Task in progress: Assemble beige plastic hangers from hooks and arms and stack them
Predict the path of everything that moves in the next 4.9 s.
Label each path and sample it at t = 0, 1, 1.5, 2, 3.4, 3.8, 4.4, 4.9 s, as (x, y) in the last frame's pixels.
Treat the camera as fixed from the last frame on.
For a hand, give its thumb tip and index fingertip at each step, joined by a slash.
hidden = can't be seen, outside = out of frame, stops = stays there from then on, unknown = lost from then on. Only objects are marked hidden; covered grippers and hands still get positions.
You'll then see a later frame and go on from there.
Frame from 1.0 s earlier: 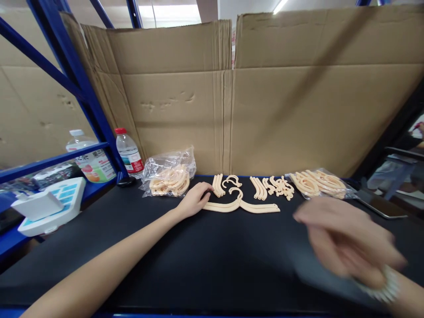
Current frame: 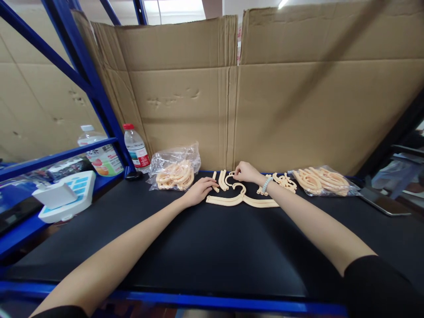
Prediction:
beige plastic hanger hook: (229, 178) (251, 177) (243, 186) (249, 181) (249, 186) (249, 188) (245, 185) (241, 185)
beige plastic hanger arm: (214, 181) (232, 189) (227, 195) (222, 200) (224, 207) (222, 208) (221, 198) (220, 197)
left hand: (212, 188)/(219, 188) (232, 195)/(230, 199) (236, 203)/(228, 194) (237, 205)/(228, 204) (241, 213)/(227, 210) (241, 213)/(227, 211) (245, 210)/(237, 208) (243, 208)/(235, 206)
right hand: (237, 177)/(237, 178) (255, 183)/(262, 193) (249, 194)/(247, 201) (247, 198)/(246, 199) (242, 202)/(248, 207) (242, 204)/(247, 207) (239, 204)/(244, 208) (261, 190)/(257, 192)

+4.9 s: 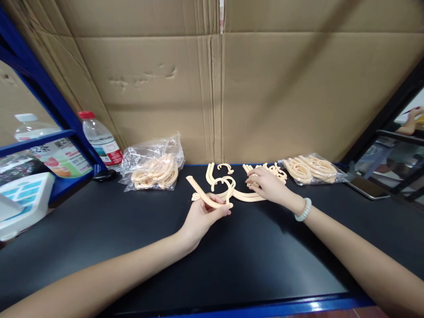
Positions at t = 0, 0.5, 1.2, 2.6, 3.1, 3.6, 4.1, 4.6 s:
beige plastic hanger hook: (228, 184) (226, 183) (216, 191) (215, 198) (215, 188) (229, 162) (237, 178) (235, 181)
beige plastic hanger arm: (205, 197) (204, 196) (203, 199) (203, 201) (202, 196) (199, 180) (212, 201) (214, 205)
beige plastic hanger arm: (248, 172) (251, 172) (236, 175) (230, 193) (241, 191) (253, 180) (250, 200) (250, 202)
left hand: (231, 208)/(223, 205) (230, 208)/(223, 204) (231, 210)/(227, 205) (227, 217)/(224, 213) (229, 211)/(224, 208) (202, 179)/(199, 178) (199, 197)/(195, 197) (199, 201)/(195, 203)
right hand: (250, 184)/(246, 186) (256, 168)/(252, 168) (240, 194)/(237, 183) (231, 212)/(229, 211) (229, 210)/(231, 208) (256, 182)/(259, 177) (262, 197)/(266, 195) (263, 200)/(266, 199)

